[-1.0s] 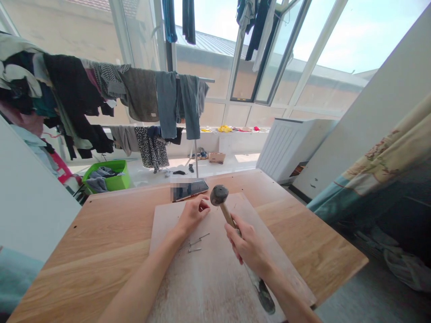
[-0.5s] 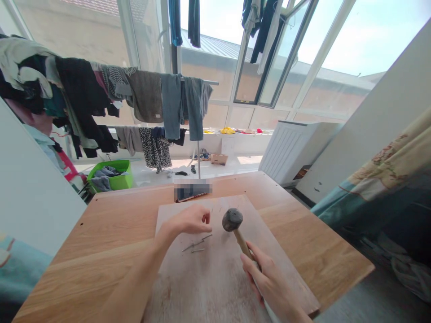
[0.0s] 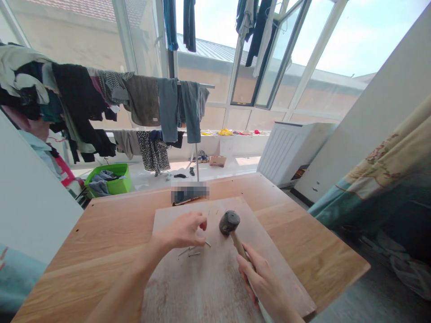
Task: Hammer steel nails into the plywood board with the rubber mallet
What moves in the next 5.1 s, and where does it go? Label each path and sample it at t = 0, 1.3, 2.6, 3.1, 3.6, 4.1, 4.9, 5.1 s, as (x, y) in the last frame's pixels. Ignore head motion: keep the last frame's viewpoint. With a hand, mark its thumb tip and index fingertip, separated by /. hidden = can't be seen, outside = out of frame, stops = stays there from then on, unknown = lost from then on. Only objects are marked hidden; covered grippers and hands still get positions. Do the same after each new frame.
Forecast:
rubber mallet: (244, 257) (244, 257) (224, 238) (236, 255) (236, 259) (236, 260) (236, 258) (231, 251)
steel nail: (207, 243) (201, 210) (199, 212) stops
steel nail: (195, 250) (195, 250) (195, 250) (195, 250) (198, 251) (191, 209) (193, 215) (193, 215)
left hand: (202, 241)/(205, 235) (200, 213)/(203, 212) (200, 215)/(203, 205) (199, 217)/(200, 211) (194, 259)/(195, 254) (191, 211)/(192, 209) (193, 216)/(194, 213) (193, 216)/(194, 212)
right hand: (235, 256)/(232, 247) (235, 255)/(231, 251) (213, 230)/(211, 225) (226, 254)/(223, 252) (225, 257)/(223, 250) (226, 257)/(224, 250) (225, 255)/(223, 251) (220, 246)/(218, 246)

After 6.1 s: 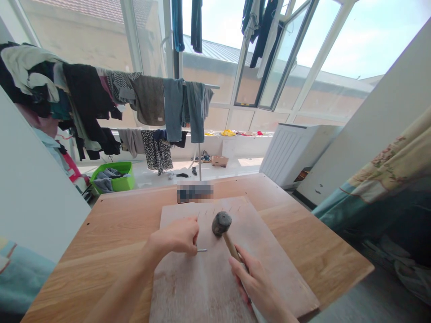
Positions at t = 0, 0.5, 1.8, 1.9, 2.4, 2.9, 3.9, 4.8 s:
rubber mallet: (236, 258) (236, 259) (216, 237) (214, 241) (234, 259) (232, 260) (233, 259) (213, 241)
steel nail: (193, 247) (193, 207) (193, 213) stops
steel nail: (201, 250) (201, 250) (201, 250) (201, 250) (201, 250) (188, 218) (185, 213) (185, 213)
left hand: (190, 250)/(191, 248) (192, 208)/(195, 207) (191, 214)/(192, 210) (189, 215)/(191, 212) (194, 236)/(194, 231) (182, 225)/(186, 226) (184, 217)/(188, 215) (186, 217)/(186, 214)
right hand: (228, 256)/(224, 252) (227, 256)/(224, 251) (203, 230)/(200, 226) (201, 234)/(198, 232) (225, 259)/(222, 255) (224, 258)/(220, 253) (224, 258)/(221, 253) (200, 234)/(201, 238)

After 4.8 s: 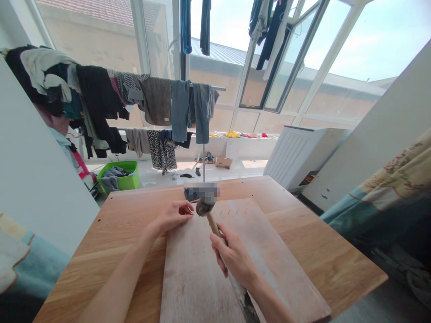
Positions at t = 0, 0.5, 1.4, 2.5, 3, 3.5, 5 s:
rubber mallet: (220, 242) (215, 240) (259, 267) (246, 276) stops
plywood board: (229, 265) (229, 265) (229, 265) (227, 263) (282, 249) (286, 251) (231, 273)
steel nail: (193, 214) (192, 214) (193, 217) (193, 217) (193, 217) (193, 217) (185, 226)
left hand: (193, 217)/(193, 214) (192, 217)/(192, 214) (195, 220)/(195, 209) (187, 266)/(185, 250) (257, 271)/(252, 251) (259, 260)/(255, 248) (187, 226)/(185, 228)
right hand: (209, 234)/(210, 239) (203, 232)/(200, 232) (251, 260)/(244, 252) (287, 283)/(279, 263) (345, 263)/(332, 250) (352, 262)/(340, 252) (238, 213)/(237, 206)

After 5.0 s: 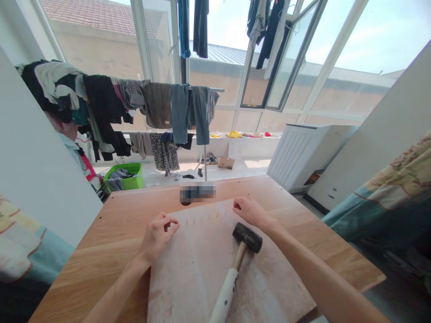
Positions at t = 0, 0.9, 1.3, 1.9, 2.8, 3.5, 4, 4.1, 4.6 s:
left hand: (179, 223)/(179, 225) (183, 217)/(184, 220) (186, 222)/(187, 224) (190, 218)/(191, 220) (194, 220)/(196, 223) (201, 216)/(202, 219) (202, 218)/(203, 220) (202, 215)/(203, 217) (205, 218)/(208, 222)
right hand: (231, 211)/(231, 205) (221, 213)/(223, 210) (220, 214)/(219, 217) (219, 210)/(218, 216) (212, 213)/(213, 220) (211, 201)/(208, 205) (215, 205)/(212, 209) (215, 205)/(212, 210) (211, 220)/(208, 225)

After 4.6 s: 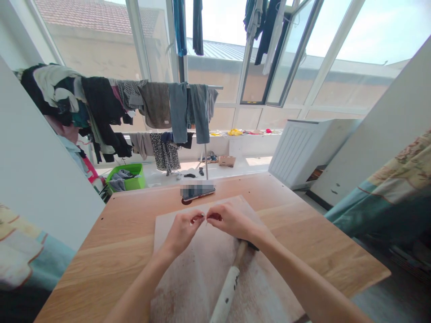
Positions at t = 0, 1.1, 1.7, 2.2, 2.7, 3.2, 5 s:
plywood board: (218, 265) (218, 265) (218, 265) (218, 265) (218, 265) (218, 265) (135, 281)
left hand: (205, 217)/(208, 221) (205, 223)/(212, 226) (201, 221)/(209, 221) (205, 224)/(203, 221) (201, 228)/(202, 223) (199, 228)/(197, 226) (57, 320)/(61, 306)
right hand: (211, 219)/(208, 224) (207, 219)/(206, 230) (203, 219)/(199, 217) (204, 221)/(199, 219) (202, 222)/(197, 224) (198, 225)/(194, 226) (216, 270)/(211, 257)

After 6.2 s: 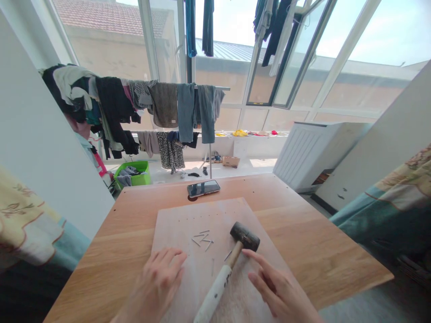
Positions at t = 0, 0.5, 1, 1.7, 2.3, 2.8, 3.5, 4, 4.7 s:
rubber mallet: (226, 267) (246, 270) (270, 262) (272, 264) (273, 264) (265, 250) (259, 235) stops
steel nail: (228, 256) (228, 256) (235, 252) (229, 201) (233, 207) stops
left hand: (175, 267)/(185, 260) (201, 272)/(210, 274) (231, 261)/(232, 260) (229, 203)/(231, 203) (233, 207)/(235, 207) (234, 210)/(236, 210) (234, 211)/(237, 207) (234, 211)/(238, 206) (235, 211)/(237, 204)
right hand: (251, 269)/(242, 254) (238, 271)/(238, 281) (265, 268)/(266, 236) (264, 259)/(265, 234) (265, 260)/(269, 239) (255, 235)/(258, 216) (250, 215)/(251, 204) (250, 221)/(251, 206) (250, 222)/(251, 207)

